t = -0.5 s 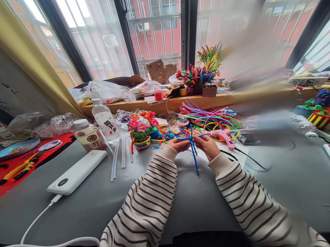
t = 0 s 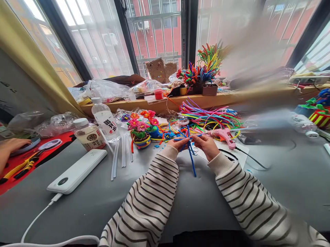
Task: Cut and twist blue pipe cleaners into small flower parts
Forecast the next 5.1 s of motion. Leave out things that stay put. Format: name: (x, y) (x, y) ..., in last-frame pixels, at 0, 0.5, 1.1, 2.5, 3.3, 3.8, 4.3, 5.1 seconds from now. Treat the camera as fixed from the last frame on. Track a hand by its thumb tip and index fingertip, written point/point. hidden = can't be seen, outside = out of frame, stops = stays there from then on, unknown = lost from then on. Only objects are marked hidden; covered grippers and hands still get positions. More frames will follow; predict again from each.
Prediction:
left hand: (189, 140)/(188, 139) (183, 136)/(182, 136) (183, 136)/(180, 135) (183, 138)/(182, 137) (185, 139)/(182, 138) (184, 138)/(183, 138) stops
right hand: (193, 136)/(192, 138) (187, 145)/(188, 144) (186, 146)/(187, 144) (188, 143)/(188, 144) (190, 140)/(193, 133) (189, 142)/(191, 135) (190, 140)/(191, 137) (189, 141)/(188, 136)

